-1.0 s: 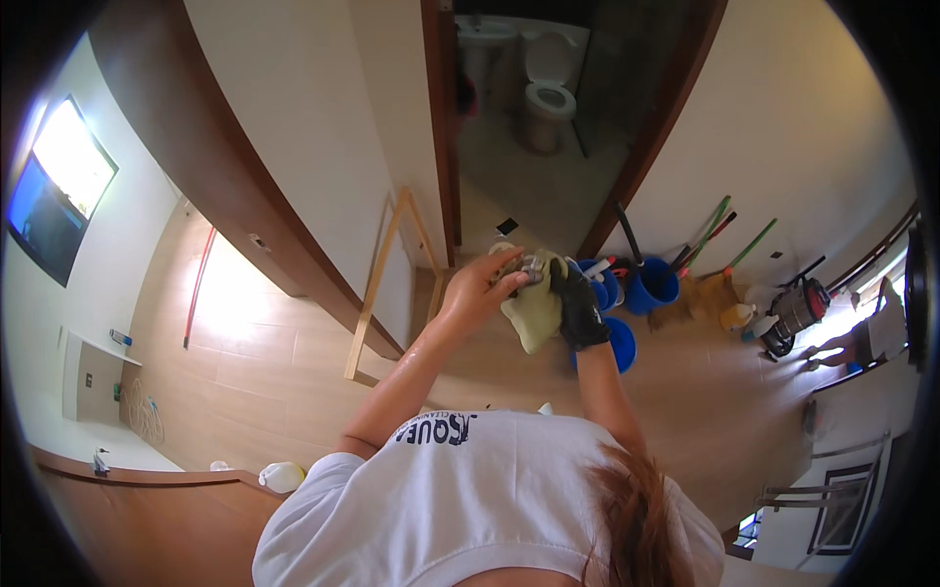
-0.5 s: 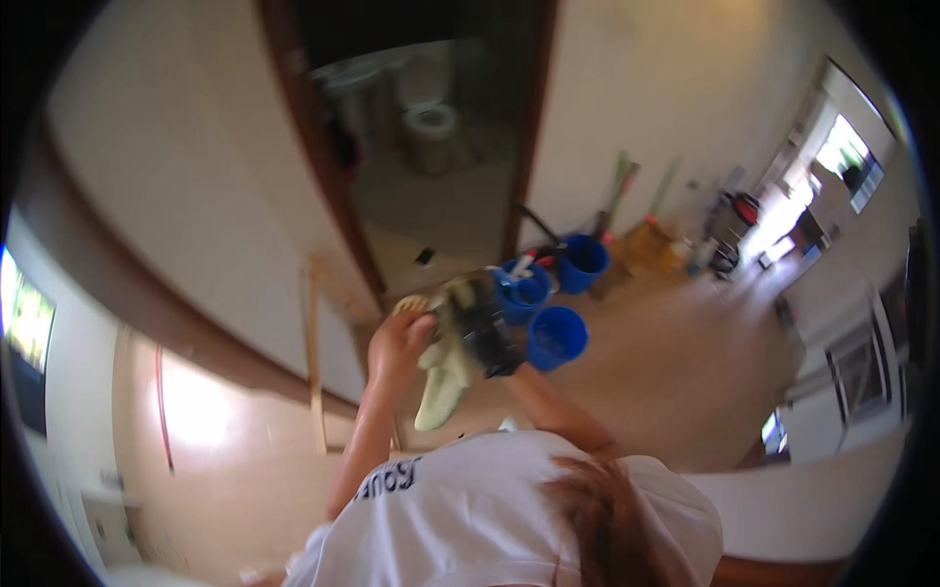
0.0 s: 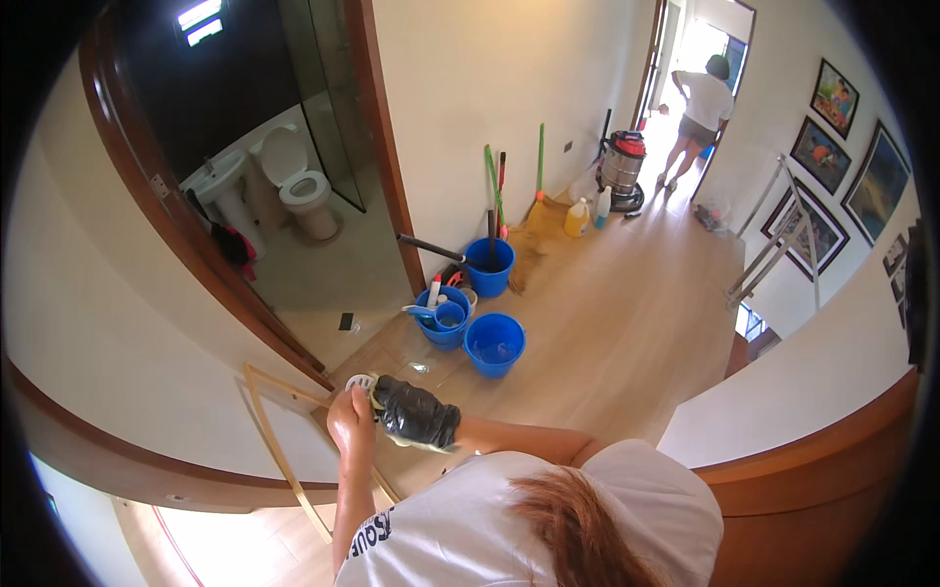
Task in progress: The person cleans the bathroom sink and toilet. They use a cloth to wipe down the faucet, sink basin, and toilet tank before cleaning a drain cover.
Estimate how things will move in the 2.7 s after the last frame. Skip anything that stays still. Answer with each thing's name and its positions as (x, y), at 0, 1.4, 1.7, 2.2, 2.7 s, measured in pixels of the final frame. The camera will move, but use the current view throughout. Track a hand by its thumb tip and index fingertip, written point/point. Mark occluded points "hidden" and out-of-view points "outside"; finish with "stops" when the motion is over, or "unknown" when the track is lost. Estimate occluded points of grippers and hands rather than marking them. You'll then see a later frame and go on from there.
round metal drain cover: (361, 387) (330, 410) (327, 408) (316, 408) (329, 410)
pale green cloth: (399, 434) (384, 446) (368, 427) (381, 436) (371, 437)
left hand: (351, 387)/(359, 398) (301, 409)/(335, 401) (292, 411)/(324, 397) (294, 407)/(323, 395) (300, 411)/(333, 395)
right hand: (379, 412)/(366, 397) (366, 438)/(353, 431) (373, 442)/(361, 436) (370, 421)/(358, 411) (377, 442)/(363, 430)

